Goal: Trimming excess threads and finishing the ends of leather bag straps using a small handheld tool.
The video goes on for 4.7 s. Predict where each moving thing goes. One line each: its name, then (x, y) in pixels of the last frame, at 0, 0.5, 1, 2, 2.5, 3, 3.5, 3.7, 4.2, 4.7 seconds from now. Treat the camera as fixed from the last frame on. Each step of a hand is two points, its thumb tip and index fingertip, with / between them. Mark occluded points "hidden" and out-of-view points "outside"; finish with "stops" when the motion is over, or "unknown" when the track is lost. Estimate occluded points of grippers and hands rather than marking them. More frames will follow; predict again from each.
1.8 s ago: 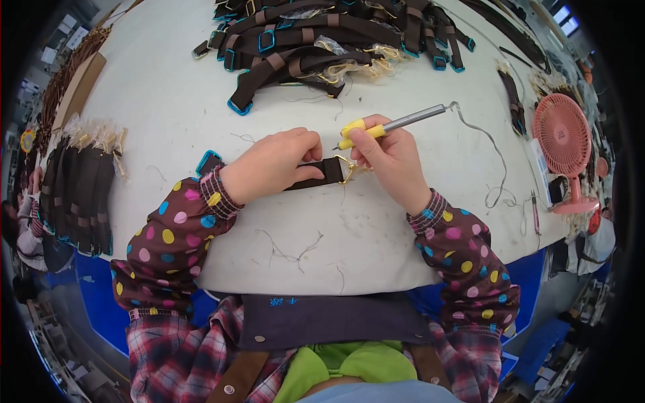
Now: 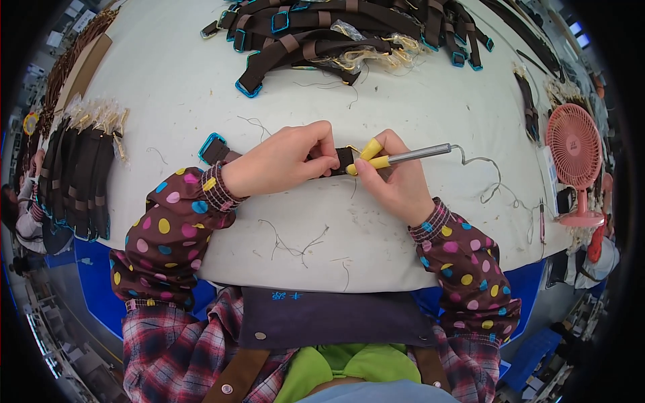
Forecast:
yellow and silver corded thread burner: (397, 158) (409, 154) (403, 155) (399, 148) (392, 147) (400, 145) (408, 143) (404, 144) (397, 144) (394, 145)
left hand: (334, 164)/(324, 158) (331, 160)/(329, 151) (337, 164)/(336, 158) (337, 140)/(331, 140) (337, 138)/(331, 139) (337, 138)/(331, 139) (337, 154)/(331, 143) (337, 146)/(330, 141) (339, 139)/(329, 142) (339, 139)/(328, 141)
right hand: (355, 165)/(368, 157) (361, 158)/(374, 153) (361, 159)/(373, 155) (358, 148)/(371, 145) (353, 147)/(366, 142) unknown

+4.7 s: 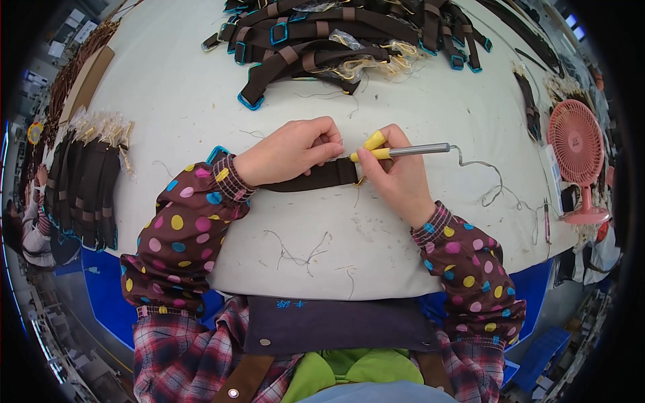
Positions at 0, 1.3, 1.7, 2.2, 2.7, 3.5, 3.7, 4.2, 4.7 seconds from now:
yellow and silver corded thread burner: (396, 152) (427, 157) (374, 157) (430, 166) (404, 176) (414, 155) (412, 155) (409, 157) (407, 158)
brown strap with gold clasp and blue buckle: (300, 180) (313, 224) stops
brown strap with gold clasp and blue buckle: hidden (285, 118) (286, 141) (314, 163) stops
left hand: (342, 148)/(331, 150) (264, 136)/(280, 101) (270, 161)/(284, 135) (297, 183)/(314, 166) (343, 181)/(344, 168) (340, 168)/(334, 161) stops
right hand: (359, 153)/(372, 148) (402, 144)/(410, 128) (341, 174)/(359, 137) (410, 164)/(410, 144) (387, 173)/(396, 161) (369, 163)/(386, 159) stops

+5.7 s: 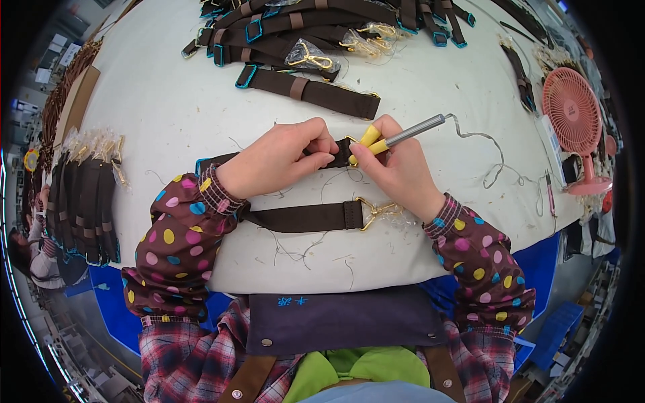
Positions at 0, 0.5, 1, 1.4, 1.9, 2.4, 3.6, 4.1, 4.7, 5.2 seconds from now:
yellow and silver corded thread burner: (395, 139) (395, 140) (390, 135) (388, 138) (386, 137) (394, 133) (389, 128) (387, 130) (385, 131) (394, 159)
left hand: (325, 158)/(316, 151) (326, 156)/(316, 150) (322, 168)/(319, 156) (321, 162)/(317, 152) (323, 158)/(318, 150) (326, 137)/(318, 138) (321, 160)/(317, 148) (324, 149)/(314, 147) (324, 149)/(314, 147) (282, 165)/(274, 143)
right hand: (352, 149)/(369, 143) (352, 148)/(370, 143) (347, 146)/(363, 140) (342, 149)/(360, 140) (341, 148)/(360, 142) (349, 138)/(364, 133) (344, 134)/(361, 129) (342, 137)/(358, 130) (340, 138)/(358, 132) (367, 150)/(372, 137)

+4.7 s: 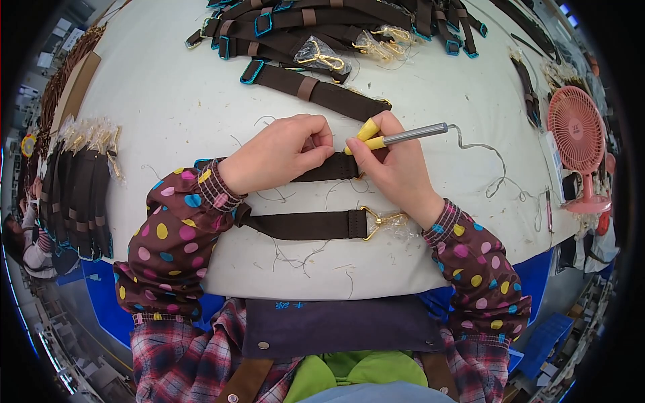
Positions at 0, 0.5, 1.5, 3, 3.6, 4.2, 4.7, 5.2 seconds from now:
yellow and silver corded thread burner: (393, 139) (400, 169) (409, 167) (401, 159) (391, 178) (397, 180) (418, 186) (415, 159)
left hand: (329, 153)/(319, 150) (285, 167)/(278, 143) (327, 180)/(327, 166) (325, 178)/(316, 173) (331, 189)/(331, 153) (323, 173)/(321, 153) (340, 170)/(345, 158) (347, 172)/(345, 159)
right hand: (347, 143)/(365, 137) (374, 157)/(380, 144) (364, 164)/(361, 149) (359, 165)/(373, 160) (375, 172)/(377, 163) (381, 167)/(383, 159) (378, 174)/(384, 165) (362, 164)/(383, 163)

